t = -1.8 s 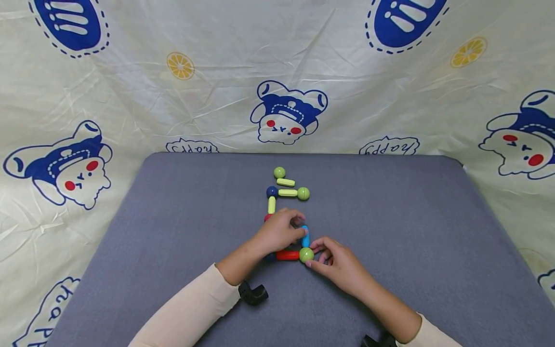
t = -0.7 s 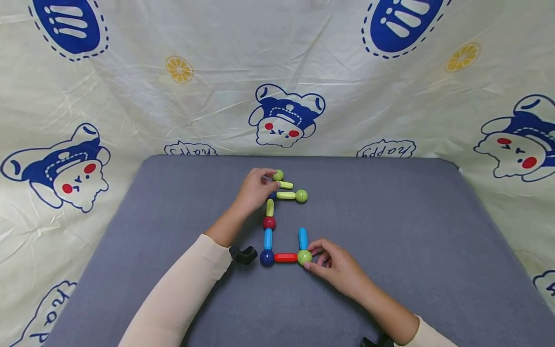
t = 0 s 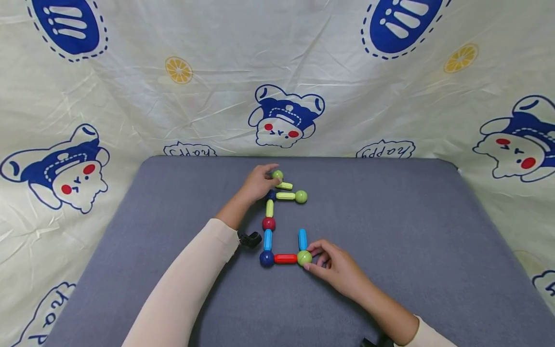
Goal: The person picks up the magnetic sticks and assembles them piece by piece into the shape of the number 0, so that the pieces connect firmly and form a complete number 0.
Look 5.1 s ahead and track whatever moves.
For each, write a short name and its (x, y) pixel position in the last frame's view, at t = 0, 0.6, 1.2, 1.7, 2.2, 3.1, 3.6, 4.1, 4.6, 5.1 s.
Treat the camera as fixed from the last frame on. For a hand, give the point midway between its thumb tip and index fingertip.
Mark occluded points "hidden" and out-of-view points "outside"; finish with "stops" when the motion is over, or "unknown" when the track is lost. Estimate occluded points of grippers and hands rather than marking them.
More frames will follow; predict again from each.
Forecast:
light green magnetic ball: (277, 176) (277, 177) (273, 175) (276, 173) (287, 187) (297, 211) (298, 217) (301, 221) stops
left hand: (289, 173) (291, 175) (286, 174) (290, 172) (299, 184) (309, 209) (311, 217) stops

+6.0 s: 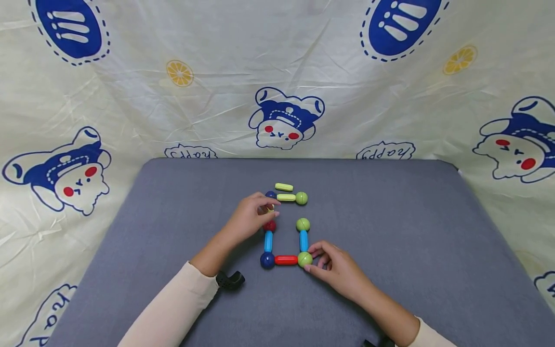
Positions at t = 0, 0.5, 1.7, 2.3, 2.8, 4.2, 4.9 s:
yellow-green magnetic stick: (284, 187) (284, 187) (284, 187) (284, 187) (284, 187) (286, 185) (301, 180)
left hand: (289, 210) (282, 222) stops
right hand: (315, 258) (316, 258) (320, 231) (317, 203) (307, 190) (298, 185) (310, 180)

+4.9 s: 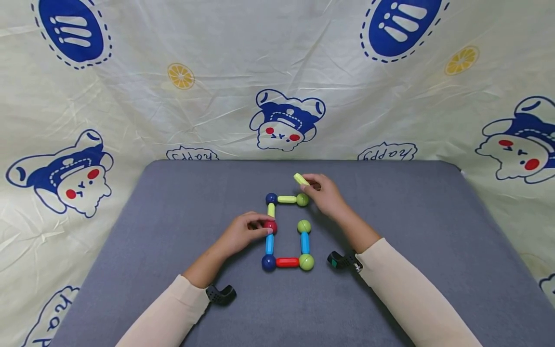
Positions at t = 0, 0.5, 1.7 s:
yellow-green magnetic stick: (302, 181) (304, 197) (303, 209)
right hand: (311, 181) (313, 197) (313, 208)

